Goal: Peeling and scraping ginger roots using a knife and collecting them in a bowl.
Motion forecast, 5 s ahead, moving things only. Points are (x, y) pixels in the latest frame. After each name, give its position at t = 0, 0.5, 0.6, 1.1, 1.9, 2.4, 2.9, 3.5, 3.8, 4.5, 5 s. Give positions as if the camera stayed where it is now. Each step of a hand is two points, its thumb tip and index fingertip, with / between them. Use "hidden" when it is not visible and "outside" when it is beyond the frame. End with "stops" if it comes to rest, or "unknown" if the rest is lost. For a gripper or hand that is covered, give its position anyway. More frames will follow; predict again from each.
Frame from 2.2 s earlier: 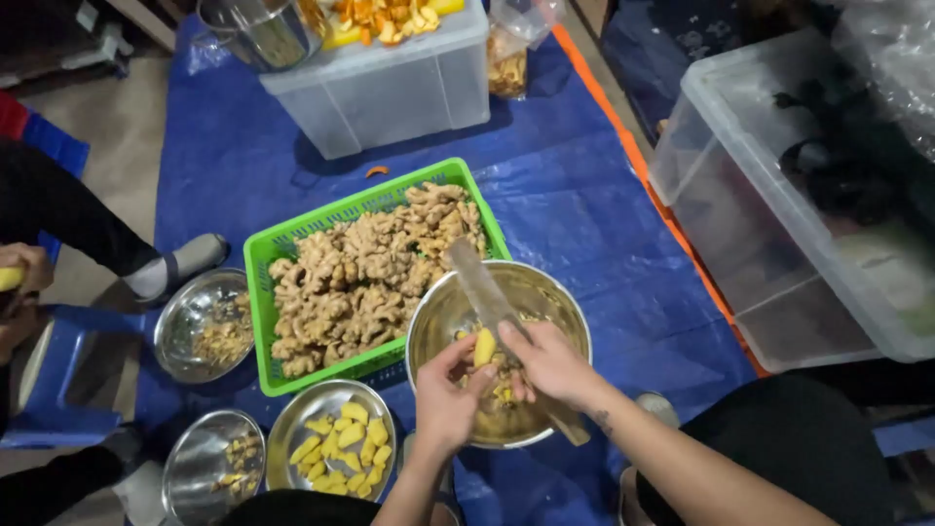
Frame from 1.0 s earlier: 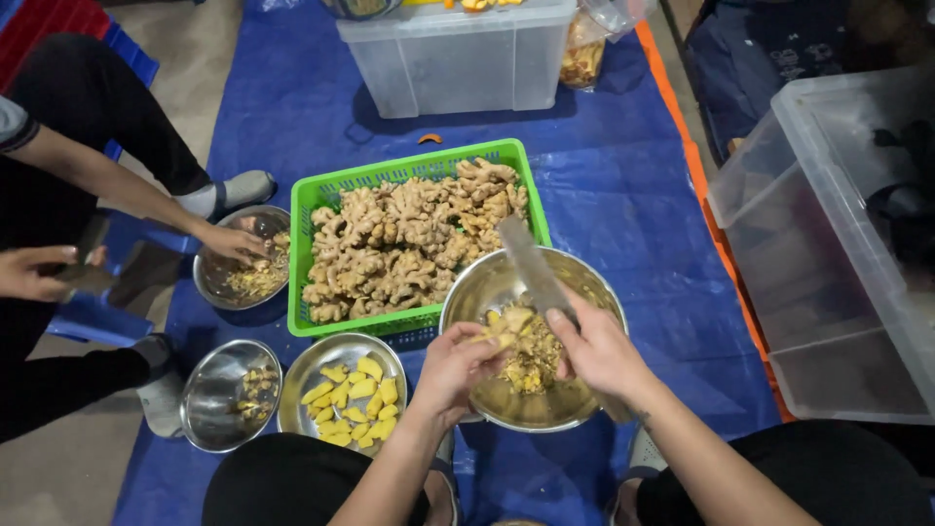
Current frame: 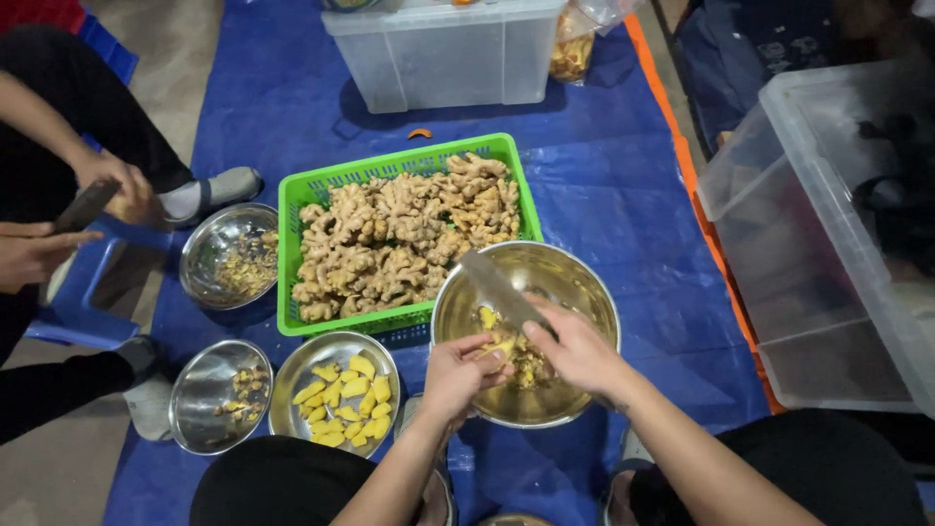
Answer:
knife with wooden handle: (519, 308) (525, 287) (522, 292) (504, 305) (498, 316) (508, 304) (505, 298) (494, 321) (493, 311) (551, 266) (551, 271)
partly peeled ginger piece: (500, 349) (503, 339) (502, 342) (505, 350) (495, 317) (504, 331) (499, 334) (495, 302) (494, 297) (474, 303) (496, 313)
left hand: (506, 351)/(492, 337) (502, 358)/(495, 333) (500, 348)/(495, 332) (501, 351)/(499, 338) (496, 343)/(490, 315) (506, 336)/(508, 326) (500, 341)/(498, 318) (497, 337)/(488, 310) (503, 332)/(502, 322) (471, 329)/(464, 304) (486, 338)/(485, 303)
right hand: (521, 325)/(516, 303) (532, 306)/(532, 324) (530, 316)/(515, 300) (517, 326)/(507, 313) (513, 328)/(500, 283) (519, 321)/(529, 263) (516, 314)/(519, 280) (509, 336)/(508, 278) (510, 335)/(501, 279) (556, 274)/(568, 225) (546, 298)/(548, 290)

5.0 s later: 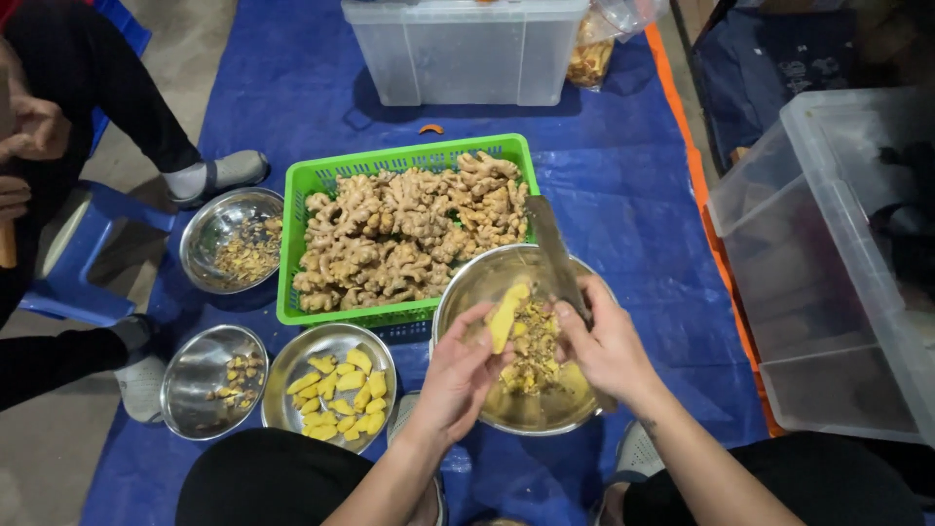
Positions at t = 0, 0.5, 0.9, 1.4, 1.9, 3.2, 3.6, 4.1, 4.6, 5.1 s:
knife with wooden handle: (564, 278) (525, 305) (517, 335) (511, 311) (522, 289) (502, 308) (509, 296) (517, 284) (527, 275) (492, 308)
partly peeled ginger piece: (505, 317) (520, 348) (515, 354) (515, 353) (516, 343) (506, 347) (504, 345) (505, 338) (503, 333) (500, 331)
left hand: (494, 342)/(494, 306) (525, 364)/(518, 318) (522, 372)/(520, 337) (516, 355)/(514, 323) (519, 359)/(514, 323) (521, 355)/(508, 325) (520, 356)/(502, 319) (520, 357)/(506, 316) (517, 352)/(502, 315) (516, 337)/(504, 306)
right hand: (557, 304)/(559, 296) (536, 328)/(539, 347) (531, 363)/(504, 310) (537, 340)/(534, 283) (540, 320)/(538, 288) (525, 331)/(533, 290) (531, 319)/(525, 286) (534, 310)/(524, 300) (542, 305)/(538, 278) (521, 332)/(521, 281)

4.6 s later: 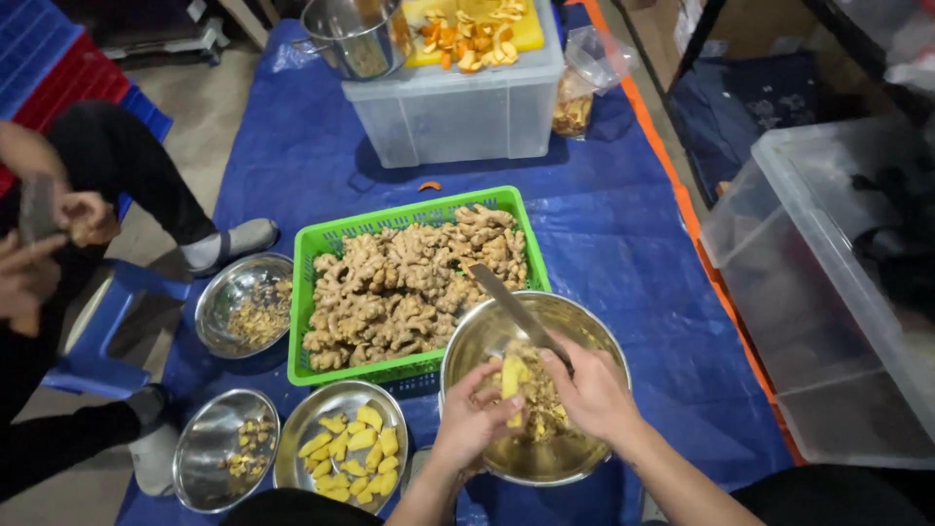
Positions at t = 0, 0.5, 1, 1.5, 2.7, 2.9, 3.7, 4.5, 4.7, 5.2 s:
knife with wooden handle: (529, 323) (497, 358) (504, 355) (508, 340) (533, 326) (524, 329) (499, 353) (528, 330) (505, 353) (515, 334)
partly peeled ginger piece: (511, 381) (508, 380) (516, 386) (524, 389) (494, 370) (499, 373) (511, 393) (515, 379) (511, 387) (511, 378)
left hand: (526, 401)/(510, 364) (523, 385)/(510, 355) (532, 392)/(517, 361) (536, 404)/(521, 359) (485, 378)/(497, 358) (490, 383)/(495, 356) (519, 391)/(519, 372) (519, 395)/(512, 371) (519, 394)/(523, 376) (517, 386)/(510, 365)
right hand: (546, 352)/(540, 325) (527, 380)/(524, 330) (533, 382)/(537, 324) (533, 370)/(534, 322) (545, 364)/(540, 334) (545, 361)/(542, 372) (529, 380)/(514, 344) (537, 357)/(545, 378) (521, 380)/(531, 336) (531, 361)/(533, 327)

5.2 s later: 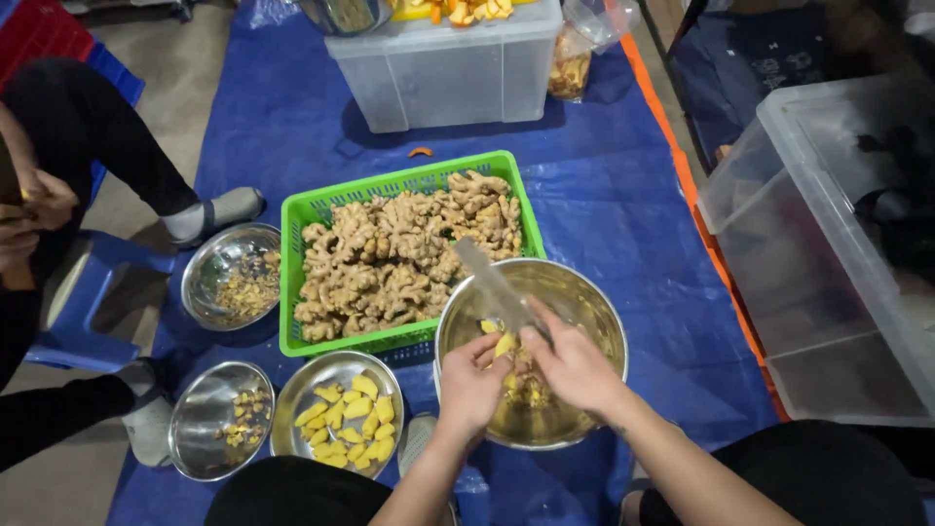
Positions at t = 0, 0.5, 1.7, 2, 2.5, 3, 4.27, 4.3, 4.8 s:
knife with wooden handle: (508, 302) (500, 312) (501, 304) (515, 293) (518, 293) (529, 287) (512, 307) (509, 309) (506, 316)
right hand: (525, 329)/(527, 295) (517, 335)/(514, 340) (517, 330)/(520, 298) (523, 320)/(524, 316) (526, 319)/(524, 305) (538, 315)/(532, 308) (530, 333)/(526, 324) (528, 335)/(518, 309) (516, 345)/(512, 339)

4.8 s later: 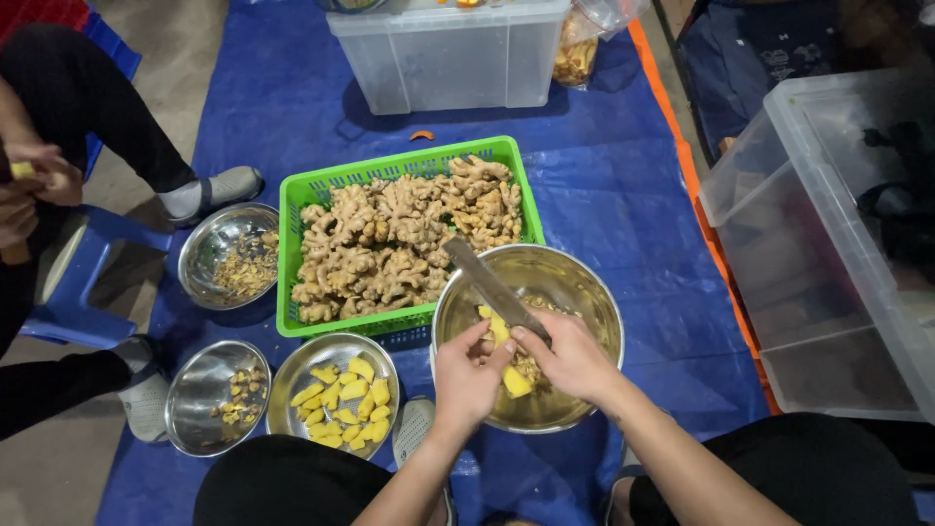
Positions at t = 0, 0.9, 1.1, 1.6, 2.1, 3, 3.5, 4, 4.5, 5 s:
knife with wooden handle: (504, 301) (520, 285) (519, 284) (519, 281) (515, 284) (527, 287) (517, 291) (567, 303) (545, 288) (535, 299)
partly peeled ginger piece: (504, 348) (501, 335) (507, 343) (506, 333) (504, 330) (529, 337) (516, 338) (505, 339) (495, 340) (501, 352)
left hand: (517, 344)/(491, 324) (515, 341)/(493, 314) (522, 347)/(507, 317) (518, 339)/(503, 307) (511, 338)/(500, 306) (519, 345)/(532, 324) (634, 483)/(641, 456) unknown
right hand: (513, 330)/(509, 324) (528, 303)/(527, 353) (526, 308)/(535, 353) (545, 293)/(534, 351) (548, 314)/(523, 287) (555, 316)/(533, 308) (528, 304)/(536, 293) (547, 325)/(568, 289) (532, 325)/(525, 317) (533, 314)/(551, 293)

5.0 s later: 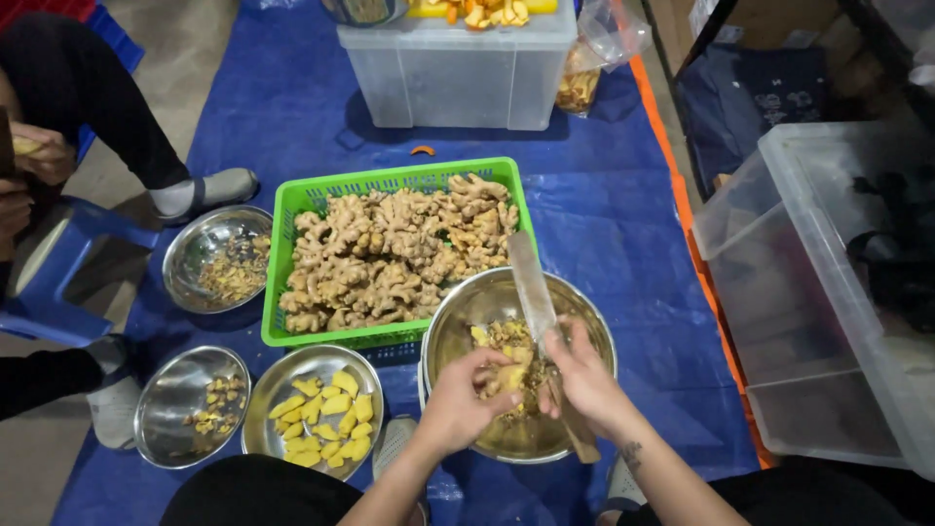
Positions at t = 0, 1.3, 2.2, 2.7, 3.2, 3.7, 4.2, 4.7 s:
knife with wooden handle: (542, 324) (509, 331) (516, 319) (535, 305) (508, 321) (501, 324) (526, 308) (511, 327)
partly peeled ginger piece: (507, 377) (499, 378) (497, 365) (480, 358) (487, 368) (484, 375) (479, 362) (470, 365)
left hand: (525, 398)/(515, 368) (509, 393)/(515, 366) (510, 380)/(515, 350) (492, 375)/(493, 344) (501, 382)/(504, 353) (510, 379)/(511, 346) (494, 378)/(491, 337) (499, 381)/(491, 347)
right hand: (540, 339)/(558, 319) (526, 355)/(532, 382) (531, 345)/(536, 360) (539, 330)/(528, 340) (536, 346)/(536, 365) (528, 352)/(518, 324) (543, 324)/(540, 295) (535, 346)/(552, 387)

